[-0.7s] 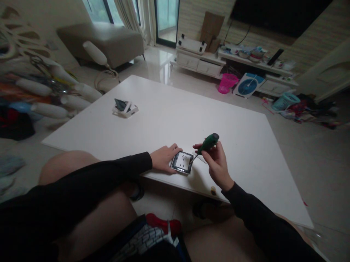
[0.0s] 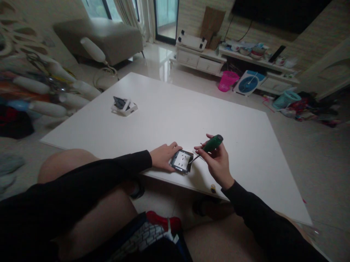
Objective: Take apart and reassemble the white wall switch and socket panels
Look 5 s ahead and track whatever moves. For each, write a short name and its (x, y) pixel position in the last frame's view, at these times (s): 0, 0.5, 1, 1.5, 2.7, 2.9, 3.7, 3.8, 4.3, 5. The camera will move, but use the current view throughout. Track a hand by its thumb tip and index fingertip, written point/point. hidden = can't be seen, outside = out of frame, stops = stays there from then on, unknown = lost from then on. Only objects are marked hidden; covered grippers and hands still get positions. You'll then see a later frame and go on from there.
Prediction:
green-handled screwdriver: (207, 147) (212, 144) (209, 149) (205, 153) (201, 155) (199, 156) (196, 164) (200, 161) (195, 163) (200, 155)
dark socket module with white face: (182, 160) (182, 161) (181, 162) (182, 159) (182, 158) (182, 158) (182, 155) (182, 153) (182, 153) (183, 156)
right hand: (199, 149)/(206, 136) (205, 148)/(206, 142) (202, 151)/(203, 149) (194, 154)/(196, 154) (188, 162)/(192, 154) (188, 163)/(190, 160) (193, 162)/(189, 159) (196, 161)/(191, 157) (197, 161)/(190, 158) (197, 158)/(192, 155)

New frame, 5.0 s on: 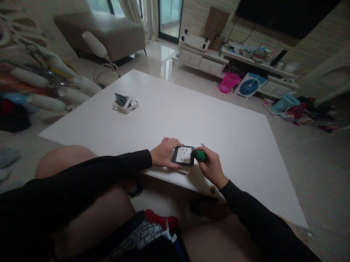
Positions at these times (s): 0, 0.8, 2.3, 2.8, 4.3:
green-handled screwdriver: (201, 156) (207, 151) (207, 154) (207, 152) (211, 146)
dark socket module with white face: (184, 156) (184, 157) (183, 159) (183, 161) (174, 135)
left hand: (181, 168)/(183, 150) (182, 171)/(188, 150) (181, 170)/(187, 158) (181, 172)/(187, 159) (168, 126)/(180, 133)
right hand: (198, 159)/(194, 155) (193, 153)/(197, 152) (192, 157)/(196, 154) (193, 156)/(197, 154) (203, 148)/(206, 149)

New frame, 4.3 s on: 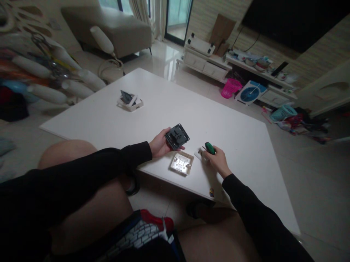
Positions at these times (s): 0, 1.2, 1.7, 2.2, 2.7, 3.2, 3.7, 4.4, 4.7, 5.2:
green-handled screwdriver: (212, 149) (216, 147) (215, 147) (216, 148) (216, 151) (215, 150) (222, 152) (201, 154) (201, 156) (200, 160)
dark socket module with white face: (177, 137) (183, 156) (185, 157) (183, 156) (182, 157) (182, 153) (182, 152) (183, 152) (183, 152) (183, 149)
white socket back box: (181, 164) (181, 164) (181, 164) (181, 164) (186, 165) (188, 161) (186, 160) (190, 160) (190, 161) (190, 157)
white square cover frame: (201, 154) (201, 154) (201, 154) (201, 154) (201, 154) (203, 154) (212, 156) (216, 155) stops
left hand: (172, 127)/(183, 135) (183, 164)/(182, 157) (184, 164)/(184, 157) (184, 161)/(186, 151) (178, 171)/(191, 151) (180, 168)/(190, 146) (180, 167)/(189, 146) (183, 167)/(190, 146) (182, 167)/(191, 147) (180, 162)/(189, 143)
right hand: (204, 151)/(207, 153) (209, 148)/(210, 150) (208, 148)/(210, 152) (211, 150)/(214, 153) (211, 153)/(214, 154) (211, 154)/(213, 154) (220, 155)/(222, 155) (199, 155)/(201, 154) (203, 157)/(201, 158) (203, 164)/(203, 162)

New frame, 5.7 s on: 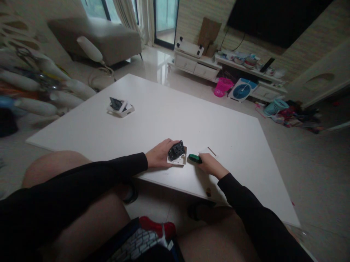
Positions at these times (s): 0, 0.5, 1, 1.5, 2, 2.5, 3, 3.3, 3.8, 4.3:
green-handled screwdriver: (197, 159) (198, 154) (192, 156) (205, 152) (208, 171) (204, 169) (201, 153) (200, 153) (218, 146) (213, 151)
white square cover frame: (208, 152) (208, 152) (208, 152) (208, 152) (208, 152) (208, 152) (208, 152) (208, 152) (208, 152) (205, 159)
right hand: (201, 164)/(199, 163) (199, 159)/(199, 160) (189, 161)/(188, 161) (201, 157)/(204, 160) (213, 182)/(211, 177) (211, 176)/(208, 175) (192, 159)/(193, 159) (191, 156)/(190, 156) (214, 151)/(216, 152) (213, 156)/(214, 155)

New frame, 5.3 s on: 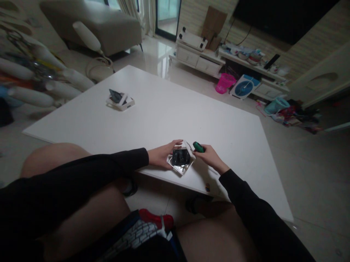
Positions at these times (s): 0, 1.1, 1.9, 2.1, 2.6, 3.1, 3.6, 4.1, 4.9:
green-handled screwdriver: (201, 148) (201, 147) (200, 148) (199, 147) (201, 147) (208, 142) (212, 146) (206, 150) (201, 154)
dark socket module with white face: (180, 157) (181, 154) (182, 153) (181, 153) (181, 152) (181, 152) (180, 151) (152, 131) (99, 112)
white socket back box: (181, 164) (182, 164) (183, 163) (182, 163) (182, 162) (182, 161) (182, 162) (155, 140) (104, 119)
white square cover frame: (185, 149) (183, 152) (183, 153) (183, 153) (182, 151) (182, 150) (182, 151) (165, 129) (162, 123)
left hand: (174, 171)/(184, 143) (177, 165)/(179, 153) (176, 162)/(179, 154) (176, 162)/(182, 152) (176, 163)/(182, 144) (162, 152)/(166, 146) (181, 170)/(179, 167) (155, 146)/(151, 144) (114, 125)/(103, 117)
right hand: (194, 153)/(195, 154) (193, 150)/(198, 153) (191, 150)/(195, 152) (192, 150)/(194, 152) (193, 150)/(197, 152) (200, 144)/(203, 147) (210, 149)/(209, 150) (205, 155)/(206, 155) (202, 158)/(201, 159)

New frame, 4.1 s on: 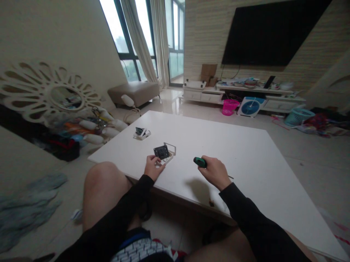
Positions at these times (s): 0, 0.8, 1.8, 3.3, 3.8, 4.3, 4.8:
green-handled screwdriver: (202, 163) (199, 167) (194, 174) (196, 176) (195, 180) (189, 182) (191, 172)
dark socket module with white face: (161, 152) (128, 142) stops
white socket back box: (164, 159) (131, 147) stops
white square cover frame: (170, 149) (166, 144) (166, 151) (130, 144) stops
left hand: (164, 165)/(161, 163) (136, 151)/(130, 146) (165, 154)/(163, 150) (127, 137)/(124, 137) (152, 149)/(153, 147) (184, 183)/(187, 180) (183, 173)/(182, 176)
right hand: (202, 167)/(203, 168) (200, 171)/(200, 171) (197, 178)/(196, 178) (197, 179)/(196, 179) (197, 184)/(194, 182) (194, 188)/(188, 185) (202, 172)/(202, 173)

